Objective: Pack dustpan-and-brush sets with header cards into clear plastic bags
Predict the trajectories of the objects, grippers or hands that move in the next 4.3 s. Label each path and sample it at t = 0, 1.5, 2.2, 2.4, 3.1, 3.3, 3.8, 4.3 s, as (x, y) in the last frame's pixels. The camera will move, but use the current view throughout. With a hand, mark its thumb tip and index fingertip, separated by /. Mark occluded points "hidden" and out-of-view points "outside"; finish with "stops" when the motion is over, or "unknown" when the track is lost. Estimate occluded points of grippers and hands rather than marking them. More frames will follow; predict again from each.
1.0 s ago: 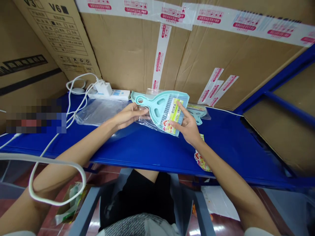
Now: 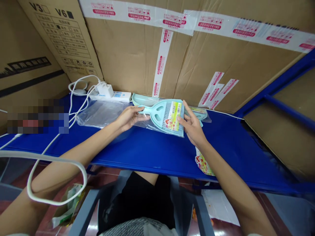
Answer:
bagged blue dustpan-and-brush set: (165, 116) (166, 116) (201, 114) (207, 114) (194, 111) (194, 108) (196, 112) (196, 112)
left hand: (145, 108)/(148, 109) (146, 106)/(148, 107) (146, 108)/(149, 110) (148, 110)/(150, 112) (149, 109)/(151, 111) (142, 106)/(144, 107) (141, 115)/(140, 110) (136, 99)/(135, 101)
right hand: (176, 118)/(182, 101) (176, 118)/(179, 114) unknown

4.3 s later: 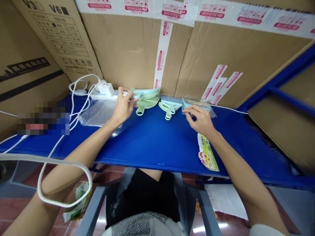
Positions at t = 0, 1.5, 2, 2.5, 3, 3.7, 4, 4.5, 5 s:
light blue dustpan: (146, 93) (181, 138) (157, 135) (141, 137) stops
pale green dustpan: (146, 97) (181, 144) (181, 139) stops
light blue hand brush: (171, 102) (171, 102) (171, 102) (171, 102) (172, 103) (173, 103) (177, 95) (182, 88) (142, 132)
left hand: (138, 97)/(136, 99) (188, 173)/(186, 167) (148, 178)/(154, 177) (137, 161)/(142, 150) (197, 99)/(200, 102) (147, 119)/(150, 113) (153, 121)/(153, 115) (156, 131)/(161, 125) (138, 91)/(138, 94)
right hand: (186, 113)/(181, 114) (199, 107)/(199, 103) (197, 107)/(195, 105) (169, 119)/(164, 118) (168, 118)/(166, 120) (174, 110)/(169, 110) (187, 99)/(183, 96) (194, 101)/(190, 96) (144, 152)/(132, 151)

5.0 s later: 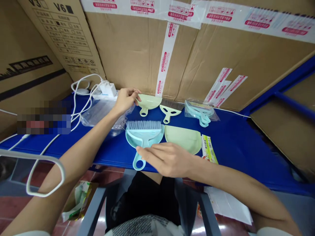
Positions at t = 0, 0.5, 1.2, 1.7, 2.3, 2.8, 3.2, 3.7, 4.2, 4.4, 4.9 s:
pale green hand brush: (171, 109) (171, 109) (171, 109) (171, 109) (171, 109) (171, 109) (171, 109) (171, 109) (170, 108) (171, 108) (173, 93)
left hand: (141, 91)/(141, 94) (143, 94)/(146, 98) (143, 97)/(146, 100) (146, 102)/(149, 104) (148, 104)/(151, 106) (148, 103)/(151, 104) (148, 106)/(150, 108) (150, 118)/(155, 112) (152, 119)/(154, 113) (154, 117)/(155, 111) (159, 113)/(157, 87)
right hand: (147, 157)/(136, 154) (138, 160)/(138, 162) (132, 171)/(133, 148) (130, 170)/(133, 147) (136, 167)/(136, 153) (138, 160)/(139, 161) (159, 122)/(161, 115) (168, 118)/(167, 115) (166, 119)/(167, 116) (166, 116)/(168, 113) (198, 90)/(197, 102)

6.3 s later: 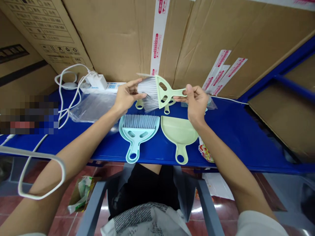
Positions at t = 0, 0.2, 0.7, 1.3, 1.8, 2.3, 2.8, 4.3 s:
pale green hand brush: (157, 92) (146, 87) (147, 89) (166, 91) (175, 128) (178, 132) (178, 132) (178, 130)
left hand: (147, 96)/(144, 82) (142, 92)/(139, 83) (119, 73)/(133, 81) (138, 92)/(143, 86) (138, 94)/(144, 91) (139, 95)/(144, 92) (141, 96)/(144, 94) (157, 136)/(166, 110)
right hand: (188, 83)/(186, 94) (176, 94)/(176, 99) (161, 111)/(161, 114) (181, 105)/(184, 112) (174, 153)/(180, 155) (176, 157)/(172, 149) (185, 150)/(174, 142) (175, 109)/(175, 112)

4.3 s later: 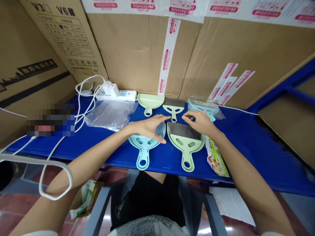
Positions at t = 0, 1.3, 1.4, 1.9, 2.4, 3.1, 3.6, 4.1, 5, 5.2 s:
yellow-green header card: (216, 158) (216, 158) (216, 158) (216, 158) (216, 158) (251, 119) (235, 98) (191, 129) (183, 132) (185, 132)
left hand: (165, 143)/(173, 117) (160, 110)/(161, 110) (152, 107)/(154, 108) (140, 104)/(142, 103) (146, 106)/(147, 106) (147, 104)/(147, 104) (148, 105)/(148, 105) (149, 107)/(150, 108) stops
right hand: (183, 117)/(183, 120) (175, 127)/(175, 119) (177, 123)/(176, 121) (184, 114)/(183, 119) (214, 141)/(219, 138) (265, 111)/(263, 110) (234, 99)/(236, 85) (183, 123)/(183, 117) (181, 135)/(175, 129) (186, 127)/(184, 125)

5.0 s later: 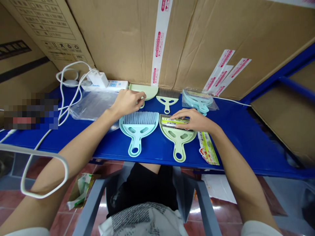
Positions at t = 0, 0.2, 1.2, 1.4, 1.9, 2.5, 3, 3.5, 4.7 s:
yellow-green header card: (208, 148) (208, 148) (206, 132) (211, 122) (177, 130) (144, 115) (140, 117) stops
left hand: (142, 98)/(143, 99) (142, 98)/(143, 99) (142, 99)/(143, 100) (149, 99)/(150, 100) (170, 113)/(168, 107) (136, 106)/(135, 104) (130, 110)/(127, 110) (135, 118)/(142, 115) unknown
right hand: (174, 126)/(169, 120) (179, 118)/(177, 115) (214, 121)/(216, 121) (211, 107)/(211, 105) (169, 124)/(168, 100) (175, 114)/(176, 113) (175, 113)/(176, 113) stops

